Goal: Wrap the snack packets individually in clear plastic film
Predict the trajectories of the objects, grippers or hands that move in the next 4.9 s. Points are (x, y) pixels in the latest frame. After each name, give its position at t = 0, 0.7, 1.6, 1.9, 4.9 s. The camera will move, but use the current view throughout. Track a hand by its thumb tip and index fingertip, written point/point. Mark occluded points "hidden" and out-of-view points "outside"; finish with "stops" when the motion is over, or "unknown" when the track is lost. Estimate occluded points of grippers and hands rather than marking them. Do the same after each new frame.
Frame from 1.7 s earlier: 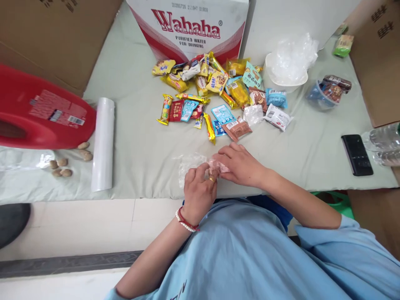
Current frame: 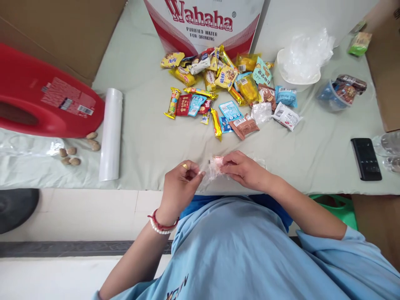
pink snack packet: (222, 163) (229, 163) (223, 161) (227, 162) (365, 44)
clear plastic film sheet: (222, 167) (235, 165) (225, 164) (229, 165) (365, 44)
clear plastic tub of snacks: (336, 95) (336, 95) (336, 95) (336, 95) (345, 56)
left hand: (205, 172)/(200, 175) (225, 179)/(233, 165) (224, 159)/(216, 153) (230, 161)/(219, 152) unknown
right hand: (226, 173)/(219, 174) (251, 168)/(251, 166) (233, 161)/(233, 165) (236, 162)/(237, 165) (356, 73)/(352, 75)

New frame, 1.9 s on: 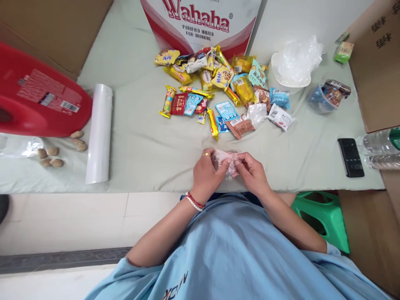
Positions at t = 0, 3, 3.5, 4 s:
pink snack packet: (225, 162) (348, 53) (350, 43) (350, 43)
clear plastic film sheet: (227, 164) (348, 53) (350, 43) (350, 43)
clear plastic tub of snacks: (326, 97) (331, 62) (336, 55) (336, 55)
right hand: (233, 161)/(234, 164) (341, 79)/(337, 80) (351, 65)/(348, 64) (312, 65)/(311, 69)

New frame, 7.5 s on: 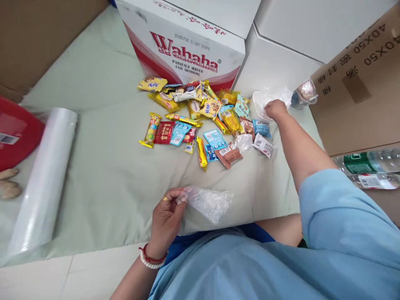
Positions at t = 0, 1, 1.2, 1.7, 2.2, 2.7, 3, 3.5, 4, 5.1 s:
clear plastic film sheet: (209, 203) (241, 219) (243, 220) (247, 197) (230, 203) (221, 211) (212, 211) (228, 215) (240, 208) (221, 207)
left hand: (186, 196)/(185, 194) (220, 198)/(211, 193) (208, 193)/(200, 190) (232, 205)/(224, 195) (198, 185)/(193, 195) (185, 183)/(191, 193) (176, 187)/(185, 191) (171, 211)/(159, 185) (207, 208)/(214, 199) (193, 205)/(195, 186)
right hand: (270, 109)/(267, 107) (229, 201)/(228, 203) (246, 191)/(242, 194) (232, 202)/(225, 202) (243, 187)/(241, 186) (216, 212)/(215, 205) (221, 209)/(224, 209) (239, 179)/(243, 177) (245, 159)/(237, 159) (219, 140)/(214, 134)

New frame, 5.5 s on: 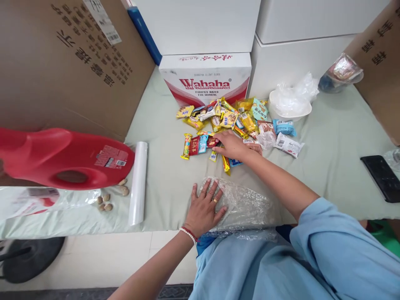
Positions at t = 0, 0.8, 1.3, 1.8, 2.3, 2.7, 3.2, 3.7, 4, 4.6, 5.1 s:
clear plastic film sheet: (244, 208) (244, 208) (244, 208) (244, 208) (231, 206) (235, 197) (246, 198) (238, 199) stops
red and white snack packet: (214, 142) (255, 169) stops
yellow and black snack packet: hidden (247, 122) (245, 148) (298, 170) (255, 206) (268, 221) (270, 169) (237, 187) (240, 188) (239, 193) (239, 193)
left hand: (226, 207)/(224, 189) (224, 205)/(224, 189) (227, 203)/(225, 184) (231, 202)/(226, 185) (215, 185)/(213, 172) (224, 201)/(231, 192) (233, 203)/(222, 179) (221, 204)/(225, 192) (224, 195)/(221, 181) (218, 199)/(213, 180) (218, 199)/(213, 181)
right hand: (214, 148)/(213, 138) (247, 124)/(242, 120) (240, 154)/(233, 147) (299, 170)/(293, 159) (252, 210)/(243, 202) (267, 226)/(258, 218) (264, 169)/(260, 157) (243, 200)/(233, 185) (248, 194)/(236, 186) (248, 190)/(242, 182) (253, 125)/(249, 113)

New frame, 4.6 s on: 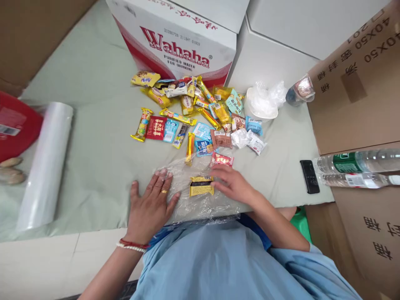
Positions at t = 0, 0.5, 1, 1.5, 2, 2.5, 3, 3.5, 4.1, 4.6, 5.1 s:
clear plastic film sheet: (201, 193) (201, 193) (201, 193) (201, 193) (201, 193) (201, 193) (197, 191) (194, 183) (199, 182) (190, 183) (197, 186)
dark red snack packet: hidden hidden (224, 121) (215, 178) (199, 186) (202, 186) (202, 186) (202, 186) (205, 184) (200, 186) (200, 186)
golden yellow cake packet: (221, 113) (220, 108) (217, 105) stops
left hand: (176, 192)/(173, 171) (176, 192)/(172, 171) (175, 191)/(172, 171) (177, 192)/(174, 173) (178, 191)/(174, 173) (168, 202)/(170, 185) (162, 225)/(174, 221) (156, 182)/(150, 171) (203, 189)/(207, 180) (196, 193)/(202, 195) (171, 175)/(161, 169)
right hand: (211, 183)/(206, 175) (226, 118)/(224, 104) (226, 129)/(226, 125) (223, 164)/(217, 166) (199, 195)/(197, 178) (216, 203)/(209, 189) (232, 215)/(229, 217) (231, 173)/(228, 173) (201, 153)/(199, 153) (210, 192)/(191, 185) (208, 195)/(191, 193)

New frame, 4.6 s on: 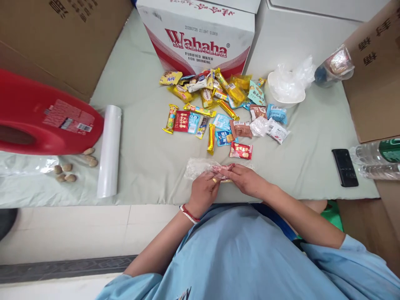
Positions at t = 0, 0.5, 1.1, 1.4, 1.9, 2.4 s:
clear plastic film sheet: (212, 170) (221, 174) (237, 169) (239, 175) (226, 171) (228, 166)
dark red snack packet: (222, 172) (222, 173) (224, 168) (225, 169) (222, 169) (228, 166)
left hand: (219, 179)/(224, 181) (196, 162)/(188, 157) (232, 178)/(239, 177) (230, 180)/(237, 175) (228, 189)/(235, 181) (222, 176)/(223, 168)
right hand: (231, 178)/(214, 171) (229, 182)/(214, 179) unknown

